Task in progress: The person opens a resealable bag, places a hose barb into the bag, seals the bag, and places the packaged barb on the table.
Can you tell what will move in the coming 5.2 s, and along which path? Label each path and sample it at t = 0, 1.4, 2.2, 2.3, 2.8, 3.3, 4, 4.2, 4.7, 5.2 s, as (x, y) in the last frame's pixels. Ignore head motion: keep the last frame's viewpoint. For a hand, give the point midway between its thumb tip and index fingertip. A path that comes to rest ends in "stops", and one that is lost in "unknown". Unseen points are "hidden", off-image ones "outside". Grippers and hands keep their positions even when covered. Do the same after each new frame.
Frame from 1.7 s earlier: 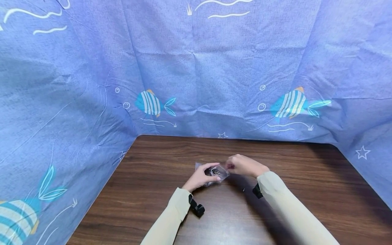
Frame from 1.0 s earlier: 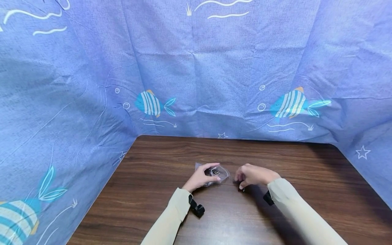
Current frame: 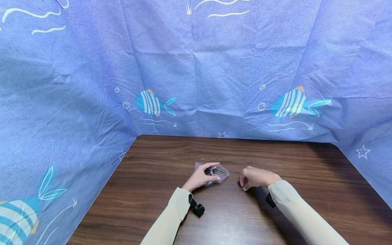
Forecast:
small metal hose barb: (243, 189) (230, 175) (223, 170) (223, 170) (223, 170) hidden hidden hidden hidden hidden
left hand: (220, 172) (220, 172) (220, 172) (220, 172) (220, 171) (220, 170) (216, 165) (218, 165) (220, 168) (218, 165)
right hand: (245, 190) (232, 178) (226, 173) (226, 172) (224, 173) (223, 174) (225, 182) (226, 184) (225, 185) (229, 184)

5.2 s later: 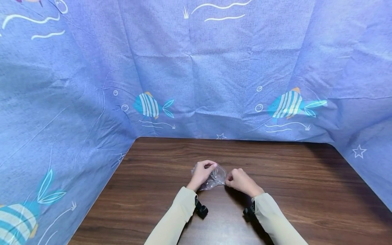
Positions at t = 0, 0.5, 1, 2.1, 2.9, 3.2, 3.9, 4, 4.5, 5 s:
clear resealable bag: (213, 178) (216, 178) (222, 175) (223, 166) stops
left hand: (217, 166) (216, 163) (216, 162) (213, 155) (212, 151) (212, 152) (214, 154) stops
right hand: (228, 185) (234, 175) (239, 164) (236, 154) (236, 152) (236, 152) (236, 154) (236, 154) (236, 155) (232, 156)

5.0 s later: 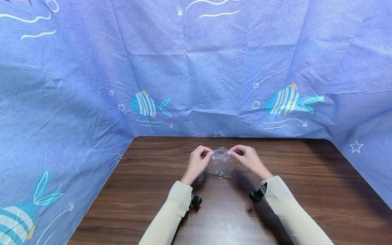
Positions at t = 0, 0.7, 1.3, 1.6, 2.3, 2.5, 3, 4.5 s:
clear resealable bag: (220, 163) (220, 164) (220, 165) (220, 165) (220, 165) (220, 165) (221, 166) (225, 171)

